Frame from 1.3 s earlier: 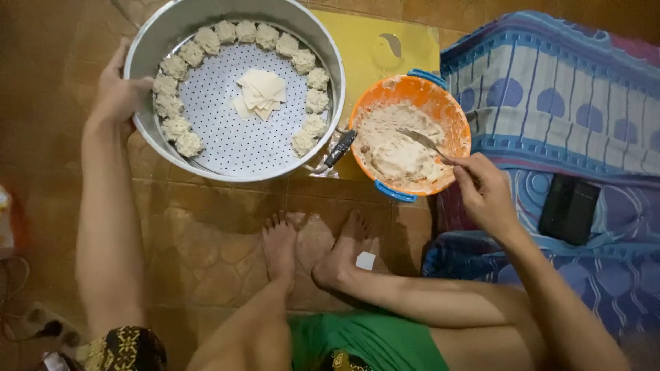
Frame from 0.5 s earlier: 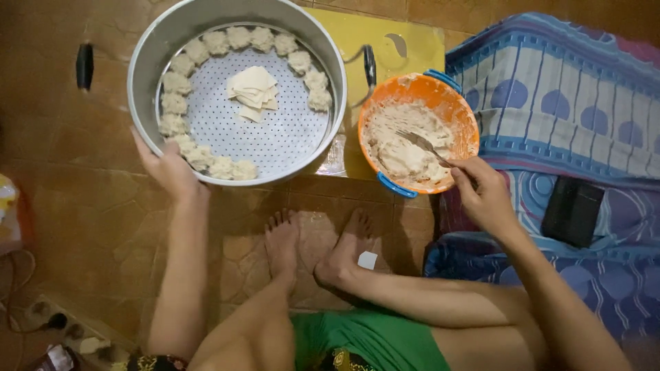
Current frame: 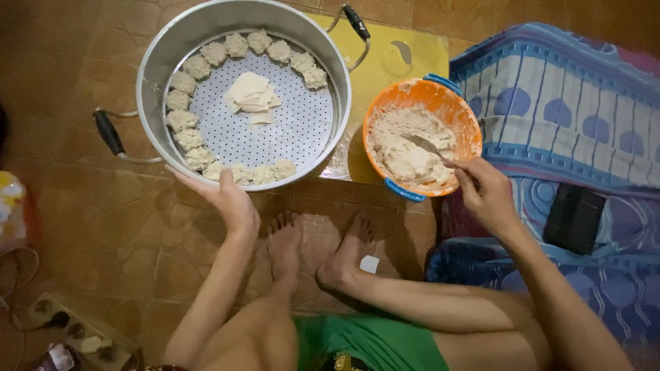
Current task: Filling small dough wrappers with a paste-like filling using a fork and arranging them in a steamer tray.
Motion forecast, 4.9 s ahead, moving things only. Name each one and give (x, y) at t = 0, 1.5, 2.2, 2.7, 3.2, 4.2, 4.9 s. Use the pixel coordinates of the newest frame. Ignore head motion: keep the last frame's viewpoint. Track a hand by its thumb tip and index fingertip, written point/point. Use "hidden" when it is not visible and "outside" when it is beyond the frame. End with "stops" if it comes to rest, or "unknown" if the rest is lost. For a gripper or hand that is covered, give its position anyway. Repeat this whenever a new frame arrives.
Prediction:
metal steamer pot: (243, 95) (270, 94) stops
metal fork: (439, 155) (468, 153) (471, 156) (477, 157) (467, 154) (455, 150) (453, 152)
square dough wrapper: hidden (276, 95) (262, 61) (346, 107) (353, 125) (343, 138) (346, 138)
left hand: (226, 166)/(170, 165) (267, 101)/(270, 101) (255, 70)/(275, 48) (334, 106)/(345, 84) (339, 116)/(354, 96) (344, 139)/(342, 99) (341, 124)/(344, 97)
right hand: (455, 170)/(448, 164) (487, 169)/(475, 161) (488, 169)/(477, 160) (492, 168)/(485, 161) (478, 160)/(482, 166) (466, 157)/(466, 156) (470, 155)/(470, 154)

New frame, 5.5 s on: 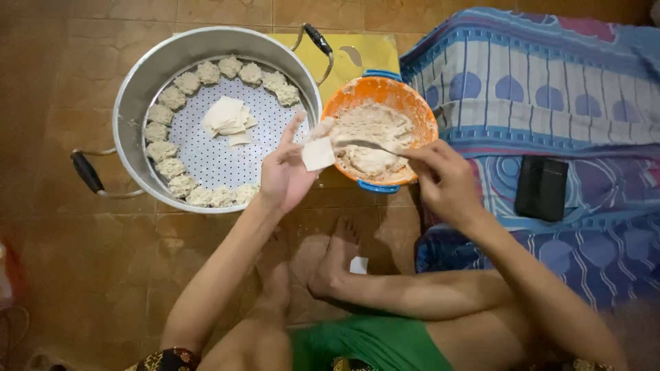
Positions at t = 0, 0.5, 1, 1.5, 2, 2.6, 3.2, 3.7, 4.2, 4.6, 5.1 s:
metal fork: (384, 149) (360, 170) (386, 170) (380, 171) (387, 173) (394, 175) (395, 176) (391, 175) (390, 177) (395, 170) (387, 179)
square dough wrapper: (318, 155) (321, 161) (300, 153) (313, 158) (328, 159) (334, 160) (337, 161) (336, 155) (344, 162) (348, 155) (339, 175)
left hand: (305, 151)/(302, 115) (311, 157)/(302, 118) (287, 148)/(275, 112) (301, 154)/(290, 115) (316, 156)/(296, 108) (322, 154)/(303, 107) (327, 157)/(311, 111) (336, 164)/(320, 113) (326, 159)/(310, 111) (288, 148)/(307, 116) (332, 166)/(342, 145)
right hand: (412, 160)/(401, 154) (398, 180)/(376, 170) (412, 177)/(395, 168) (413, 179)/(396, 172) (409, 182)/(401, 178) (417, 183)/(407, 178) (415, 184)/(409, 179) (412, 182)/(403, 176) (407, 182)/(399, 177) (410, 175)/(403, 170) (416, 185)/(403, 176)

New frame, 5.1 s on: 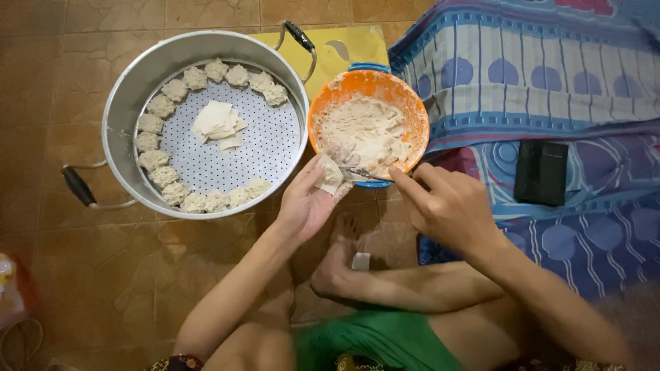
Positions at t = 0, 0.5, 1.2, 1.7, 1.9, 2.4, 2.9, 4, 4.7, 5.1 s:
metal fork: (375, 176) (414, 141) (399, 134) (399, 126) (411, 136) (401, 144) (398, 144) (360, 168) (371, 167) (377, 166)
square dough wrapper: (330, 175) (291, 151) (275, 144) (277, 142) (277, 142) (280, 142) (280, 143) (313, 166) stops
left hand: (322, 167)/(331, 145) (282, 148)/(284, 124) (271, 135)/(271, 115) (270, 134)/(272, 114) (269, 133)/(272, 114) (273, 132)/(275, 113) (272, 133)/(275, 114) (297, 152)/(311, 130) (313, 159)/(315, 133) (309, 160)/(312, 134)
right hand: (405, 181)/(392, 173) (437, 145)/(440, 144) (415, 145)/(418, 142) (410, 130)/(408, 126) (431, 137)/(431, 139) (415, 146)/(418, 147) (412, 142)/(412, 142) (393, 174)/(374, 164) (411, 174)/(388, 166) (419, 170)/(397, 163)

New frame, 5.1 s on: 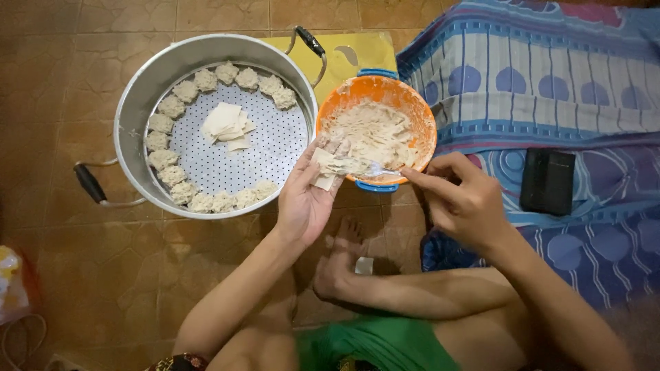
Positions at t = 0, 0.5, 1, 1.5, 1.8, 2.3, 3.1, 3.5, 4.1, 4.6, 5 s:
metal fork: (385, 171) (373, 180) (378, 182) (388, 172) (393, 175) (395, 184) (394, 174) (392, 172) (388, 181) (394, 179) (395, 177)
square dough wrapper: (325, 169) (327, 171) (317, 166) (323, 171) (332, 181) (333, 182) (324, 173) (320, 164) (329, 163) (333, 164) (336, 162)
left hand: (317, 164)/(321, 138) (314, 164)/(318, 137) (306, 162)/(309, 134) (312, 168)/(319, 139) (322, 172)/(336, 147) (323, 175)/(338, 150) (318, 167)/(312, 131) (307, 161)/(293, 123) (320, 165)/(303, 120) (328, 170)/(302, 123) (338, 178)/(321, 127)
right hand: (427, 176)/(405, 169) (411, 186)/(391, 178) (422, 188)/(399, 182) (431, 176)/(407, 170) (437, 173)/(413, 175) (447, 181)/(414, 182) (442, 178)/(412, 177) (422, 179)/(412, 175) (417, 186)/(405, 184) (422, 185)/(412, 180) (420, 184)/(408, 178)

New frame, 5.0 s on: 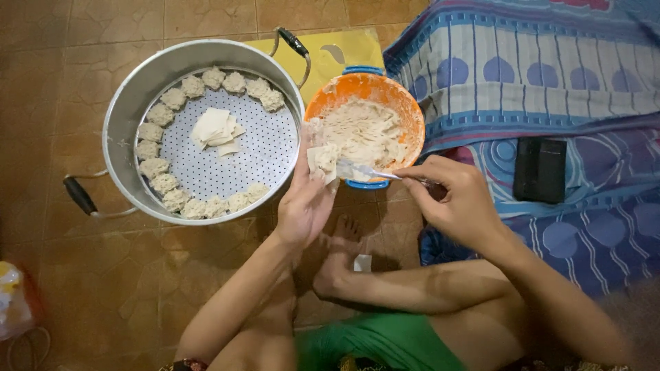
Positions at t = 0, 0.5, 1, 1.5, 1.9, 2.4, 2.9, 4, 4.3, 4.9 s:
metal fork: (382, 174) (391, 155) (369, 169) (361, 172) (359, 173) (362, 174) (379, 160) (393, 138) (382, 146) (381, 145)
square dough wrapper: (323, 163) (321, 165) (310, 162) (305, 160) (305, 160) (306, 163) (296, 154) (287, 146) stops
left hand: (325, 179)/(306, 128) (307, 167)/(306, 136) (297, 164)/(289, 133) (293, 163)/(285, 131) (293, 163)/(285, 132) (291, 163)/(287, 133) (282, 159)/(280, 132) (280, 150)/(275, 126) (282, 150)/(276, 125) (273, 147)/(280, 124)
right hand: (407, 180)/(395, 175) (418, 160)/(409, 157) (408, 183)/(386, 173) (402, 188)/(379, 176) (401, 189)/(375, 178) (399, 188)/(378, 179) (413, 171)/(393, 163) (410, 142)/(411, 147) (396, 146)/(401, 148) (393, 146)/(395, 144)

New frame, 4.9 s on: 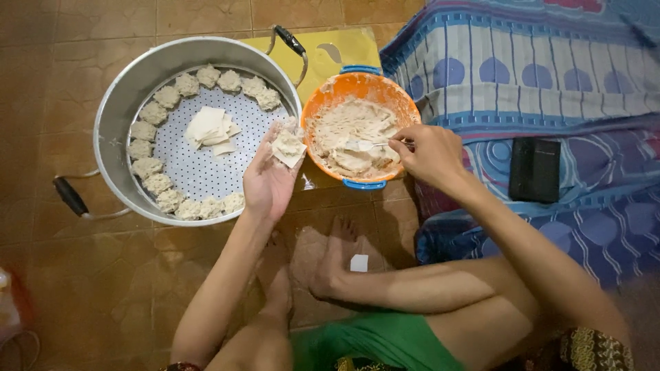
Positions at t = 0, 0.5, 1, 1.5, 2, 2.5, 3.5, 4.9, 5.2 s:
metal fork: (379, 144) (357, 152) (344, 172) (364, 169) (365, 162) (364, 164) (354, 173) (352, 176) (368, 170)
square dough wrapper: (288, 148) (309, 155) (305, 156) (299, 153) (302, 154) (312, 159) (316, 161) (303, 154) (295, 153)
left hand: (271, 146)/(278, 122) (284, 149)/(297, 126) (298, 160)/(290, 131) (293, 159)/(286, 131) (292, 160)/(288, 131) (296, 159)/(299, 132) (298, 163)/(305, 132) (286, 157)/(287, 130) (277, 153)/(278, 129)
right hand: (392, 145)/(393, 143) (395, 169)/(372, 153) (388, 193)/(360, 176) (410, 185)/(380, 169) (412, 176)/(383, 164) (414, 176)/(383, 166) (400, 186)/(369, 172) (397, 193)/(369, 177) (414, 182)/(382, 169)

